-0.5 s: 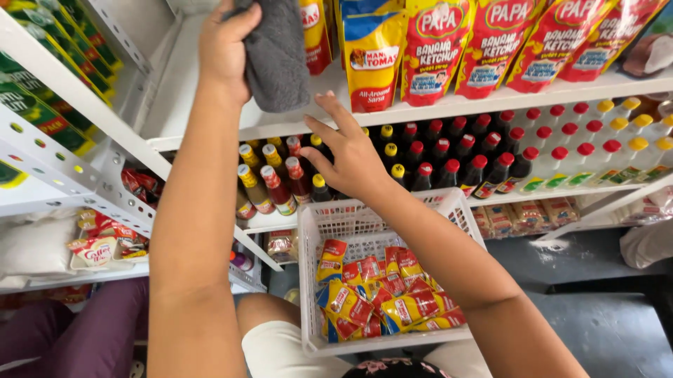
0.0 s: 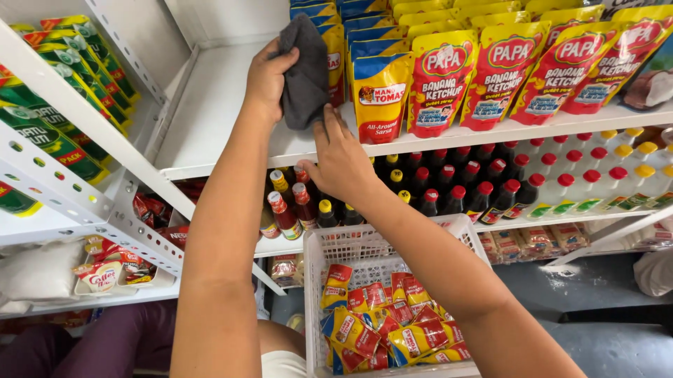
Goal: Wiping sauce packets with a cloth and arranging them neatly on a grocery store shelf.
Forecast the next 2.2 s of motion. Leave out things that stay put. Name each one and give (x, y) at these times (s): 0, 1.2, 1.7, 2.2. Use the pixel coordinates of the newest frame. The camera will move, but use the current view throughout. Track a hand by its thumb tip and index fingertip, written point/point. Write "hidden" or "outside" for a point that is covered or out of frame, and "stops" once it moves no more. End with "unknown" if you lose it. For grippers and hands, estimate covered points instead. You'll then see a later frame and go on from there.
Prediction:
dark gray cloth: (304, 71) (364, 265) (368, 313) (396, 280)
left hand: (297, 49)/(302, 33) (369, 245)/(371, 238) (378, 304)/(376, 287) (386, 284)/(391, 274)
right hand: (300, 164)/(319, 119) (401, 252)/(402, 244) (395, 267)/(399, 248) (407, 250)/(421, 253)

